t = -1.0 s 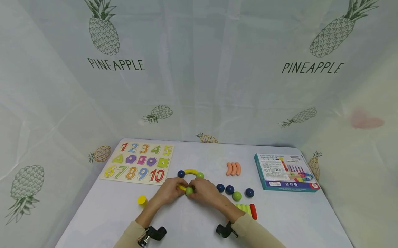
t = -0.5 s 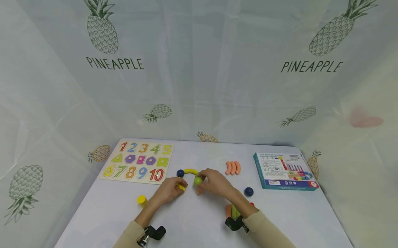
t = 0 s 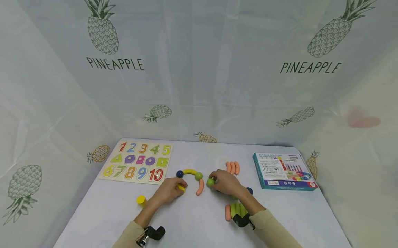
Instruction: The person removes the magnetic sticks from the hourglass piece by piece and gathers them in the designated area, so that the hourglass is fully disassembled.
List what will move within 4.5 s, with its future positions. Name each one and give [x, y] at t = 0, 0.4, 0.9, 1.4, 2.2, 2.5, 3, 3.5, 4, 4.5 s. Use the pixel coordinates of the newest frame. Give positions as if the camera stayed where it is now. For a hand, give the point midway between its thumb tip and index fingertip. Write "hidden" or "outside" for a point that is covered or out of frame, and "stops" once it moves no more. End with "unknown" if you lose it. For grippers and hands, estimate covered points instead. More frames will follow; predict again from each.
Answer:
yellow curved magnetic stick: [181, 187] [182, 190] [181, 192] [182, 195] [182, 197] [185, 198] [214, 169] [241, 167] stops
dark blue magnetic ball: [180, 174] [179, 177] [179, 178] [179, 183] stops
left hand: [185, 193] [187, 195] [187, 180] [185, 186] [183, 187] stops
right hand: [211, 185] [212, 184] [208, 182] [185, 200] [186, 204] [188, 204] [215, 168] [240, 166] [243, 169] [244, 168]

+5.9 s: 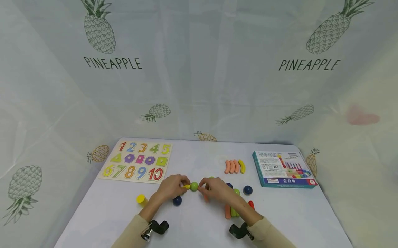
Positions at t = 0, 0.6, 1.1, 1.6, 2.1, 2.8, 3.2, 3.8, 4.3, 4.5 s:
dark blue magnetic ball: [177, 200] [175, 207] [189, 200] [193, 197] [196, 195] [210, 171] stops
yellow curved magnetic stick: [186, 187] [173, 196] [181, 194] [184, 193] [184, 193] [183, 195] [183, 196] [184, 198] [189, 200] [190, 201]
green magnetic ball: [194, 186] [180, 185] [182, 181] [183, 180] [183, 179] [183, 182] [183, 183] stops
pink curved magnetic stick: [204, 193] [192, 184] [190, 174] [192, 172] [191, 172] [190, 175] stops
left hand: [189, 190] [176, 193] [179, 186] [187, 194] [186, 196] [187, 200] [187, 199] [189, 186] stops
right hand: [200, 192] [190, 207] [187, 203] [191, 202] [194, 199] [209, 173] [209, 174] [209, 172] [201, 177] [193, 195]

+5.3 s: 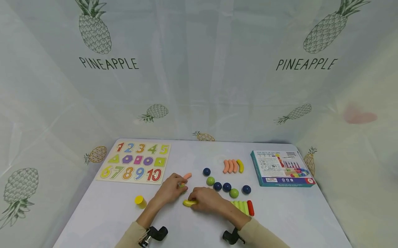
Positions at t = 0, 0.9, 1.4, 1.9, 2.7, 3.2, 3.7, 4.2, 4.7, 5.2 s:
yellow curved magnetic stick: [190, 203] [212, 164] [239, 155] [245, 161] [244, 165] stops
green magnetic ball: [182, 185] [183, 187] [183, 186] [182, 186] [182, 187] [183, 188] [184, 189] [185, 190] [189, 194] [192, 194]
pink curved magnetic stick: [187, 176] [187, 177] [188, 176] [187, 176] [187, 178] [191, 181] [195, 189] [196, 192] [199, 198] [202, 198]
left hand: [188, 188] [187, 188] [187, 188] [187, 188] [188, 190] [188, 191] [189, 192] [187, 195] [192, 198] [196, 199]
right hand: [191, 207] [212, 163] [237, 154] [246, 160] [245, 166] [244, 166] [235, 162] [201, 189] [197, 201] [198, 200]

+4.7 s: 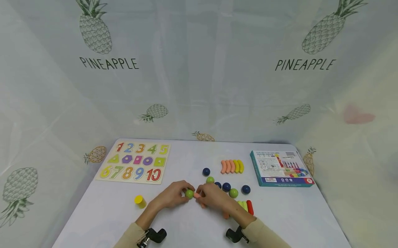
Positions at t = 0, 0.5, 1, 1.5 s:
green magnetic ball: [189, 194] [192, 194] [184, 182] [196, 182]
pink curved magnetic stick: [199, 198] [202, 198] [220, 181] [245, 163]
left hand: [192, 198] [195, 199] [187, 186] [199, 186]
right hand: [196, 200] [198, 200] [218, 181] [246, 163]

